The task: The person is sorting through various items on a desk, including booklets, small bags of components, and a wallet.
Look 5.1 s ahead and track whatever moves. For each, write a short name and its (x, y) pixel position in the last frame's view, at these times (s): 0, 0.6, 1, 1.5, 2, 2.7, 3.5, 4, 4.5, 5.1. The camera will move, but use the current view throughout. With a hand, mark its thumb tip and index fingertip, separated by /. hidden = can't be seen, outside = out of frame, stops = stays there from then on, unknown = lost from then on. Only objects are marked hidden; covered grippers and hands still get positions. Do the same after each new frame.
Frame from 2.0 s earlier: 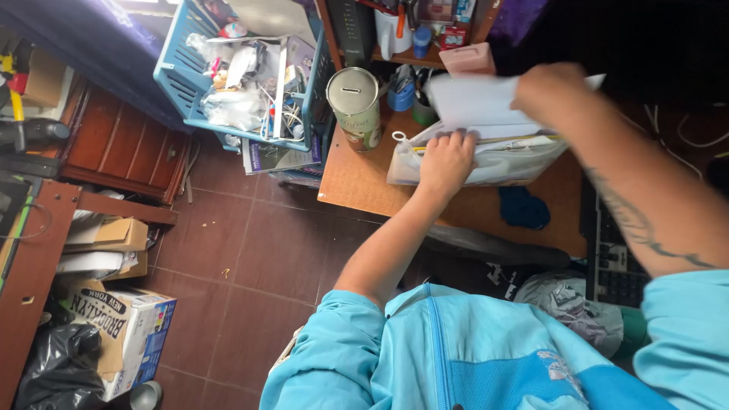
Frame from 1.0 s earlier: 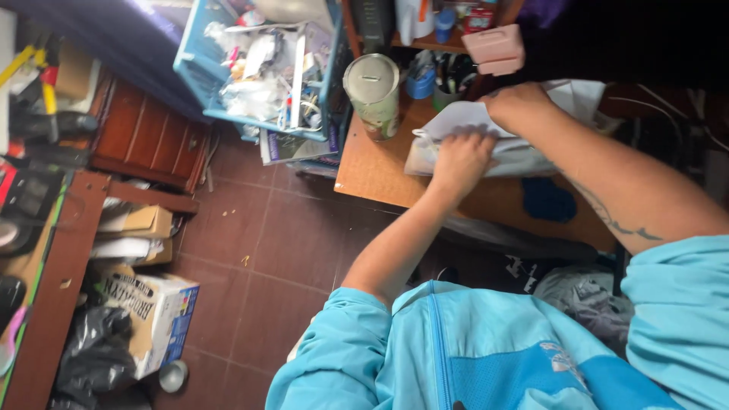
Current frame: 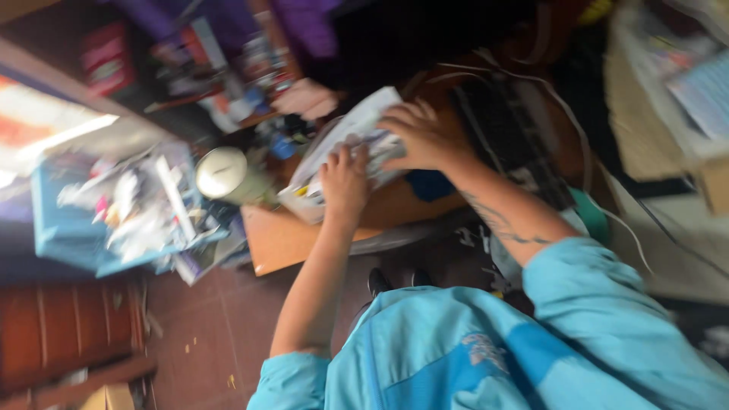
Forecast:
translucent cartoon zip pouch: (342, 173) (388, 138) (376, 155) (353, 142) (432, 50) stops
white paper sheets: (355, 125) (392, 89) outside stops
dark blue cloth: (429, 184) (429, 184) (429, 184) (425, 148) (468, 129) (427, 119) stops
light blue printed card: (704, 93) (704, 93) (704, 93) (704, 93) (704, 93) (704, 93) (647, 243) (589, 159) (547, 87) (419, 84)
left hand: (370, 182)/(362, 145) (399, 113)/(397, 117) (392, 153)/(389, 107) (399, 165)/(387, 125) (460, 183)/(479, 156) (620, 247)/(648, 239) (630, 229)/(630, 229) (584, 157)/(581, 159) (531, 92)/(527, 82) (404, 91)/(407, 57)
right hand: (383, 170)/(379, 128) (440, 121)/(449, 113) (422, 118)/(423, 102) (429, 154)/(435, 145) (468, 164)/(482, 153) (627, 243)/(645, 242) (643, 258)/(655, 261) (605, 186)/(608, 184) (565, 116)/(572, 106) (431, 115)/(441, 88)

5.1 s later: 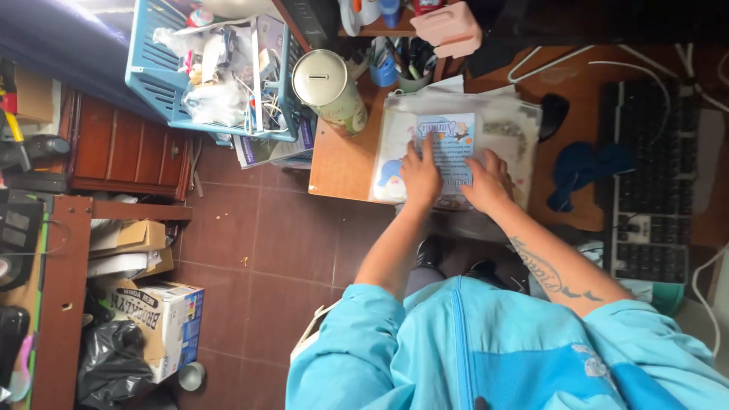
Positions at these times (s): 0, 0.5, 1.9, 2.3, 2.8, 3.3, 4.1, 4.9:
light blue printed card: (447, 151) (436, 118) (413, 167) stops
left hand: (431, 169)/(427, 137) (430, 144)/(434, 117) outside outside outside outside outside outside
right hand: (464, 189)/(469, 159) (453, 162)/(456, 129) outside outside outside outside outside outside

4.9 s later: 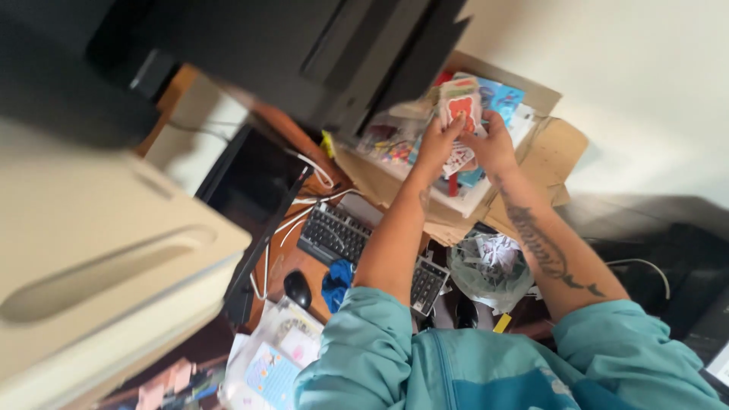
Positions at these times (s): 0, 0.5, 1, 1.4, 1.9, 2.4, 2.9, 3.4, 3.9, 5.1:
sticker stack with red bear: (460, 112) (327, 212) (275, 306) (283, 318) (272, 349) (312, 385) (312, 385) (312, 385) (312, 385) hidden
blue Stitch booklet: (490, 114) (490, 114) (490, 114) (490, 114) (490, 114) (490, 114) (514, 176) (522, 173) (514, 188) (311, 339)
left hand: (461, 118)/(463, 116) (336, 213)/(339, 209) (281, 318)/(273, 315) (300, 346)/(276, 335) (288, 360)/(264, 359) (378, 253)/(366, 235) (510, 203)/(501, 183) (518, 197)/(498, 173) (513, 220)/(487, 187) (341, 357)/(306, 366)
right hand: (460, 136)/(469, 117) (345, 225)/(348, 212) (284, 311)/(285, 300) (296, 318)/(291, 302) (286, 347)/(268, 343) (365, 244)/(358, 232) (519, 200)/(537, 180) (532, 184)/(555, 167) (536, 184)/(530, 181) (327, 342)/(309, 331)

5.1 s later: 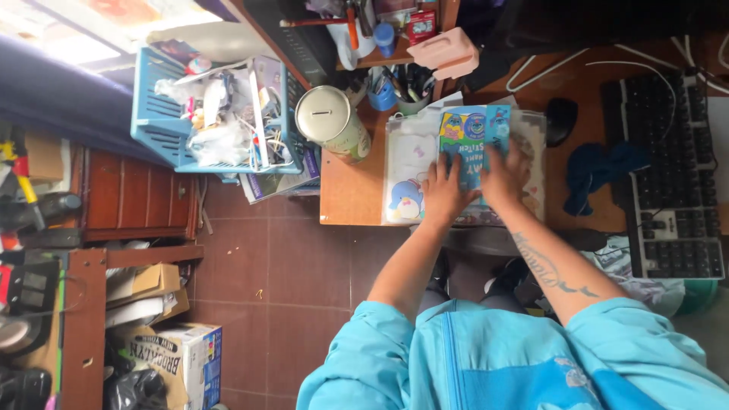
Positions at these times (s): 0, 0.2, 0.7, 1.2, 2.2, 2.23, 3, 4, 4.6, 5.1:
blue Stitch booklet: (474, 146) (460, 157) (430, 148) (430, 148) (430, 148) (430, 148) (430, 148) hidden hidden hidden
dark cartoon spiral notebook: outside outside outside outside outside outside outside (515, 151) (475, 141) (475, 141)
left hand: (478, 194)/(457, 155) (468, 202)/(447, 167) (547, 198)/(553, 173) outside outside outside outside (513, 181)/(504, 140) (579, 177)/(589, 130) outside
right hand: (482, 169)/(493, 142) (470, 183)/(470, 158) (563, 163)/(573, 143) outside outside outside outside (529, 168)/(540, 142) (581, 153)/(589, 128) outside

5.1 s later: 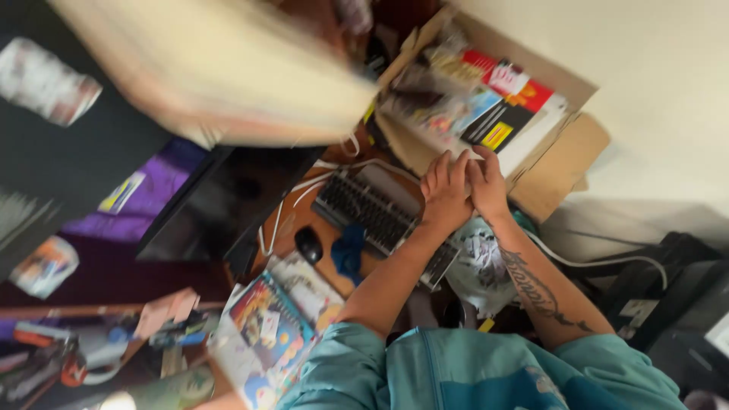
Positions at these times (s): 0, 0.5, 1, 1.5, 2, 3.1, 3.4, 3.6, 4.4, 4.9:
clear plastic bag with pale contents: (424, 91) (426, 121) (508, 159) (487, 157) (344, 186) (272, 264) (257, 309) stops
left hand: (473, 191)/(463, 151) (489, 98)/(484, 76) (495, 152)/(495, 140) (493, 155)/(493, 152) (334, 202)/(331, 193) (284, 283)/(269, 275) (281, 257)/(272, 245) (328, 211)/(324, 202) (467, 88)/(459, 69) (481, 82)/(477, 69)
right hand: (471, 162)/(475, 150) (526, 138)/(530, 129) (543, 113)/(531, 111) (511, 157)/(506, 151) (368, 203)/(365, 195) (293, 278)/(281, 269) (290, 254)/(280, 249) (334, 219)/(327, 217) (487, 145)/(492, 131) (502, 95)/(503, 75)

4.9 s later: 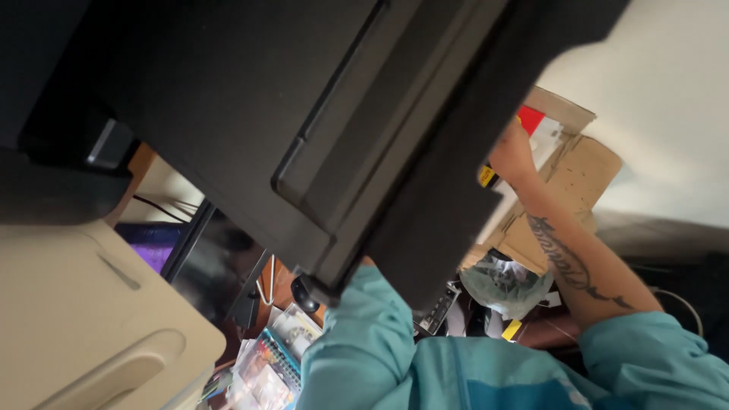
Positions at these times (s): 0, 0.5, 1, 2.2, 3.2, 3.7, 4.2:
small bag of gold components: hidden hidden (330, 274) (264, 379) outside stops
bag of thin gold pins: hidden hidden (383, 159) (383, 159) (383, 159) (383, 159) (439, 184)
left hand: (464, 117)/(457, 100) (447, 155)/(449, 142) (333, 262)/(350, 253) (286, 369)/(278, 361) (393, 257)/(394, 252) (421, 176)/(409, 147) (431, 164)/(420, 142)
right hand: (493, 130)/(489, 105) (472, 154)/(473, 131) (350, 241)/(347, 235) (306, 347)/(290, 347) (418, 225)/(421, 211) (447, 203)/(446, 183) (480, 167)/(464, 167)

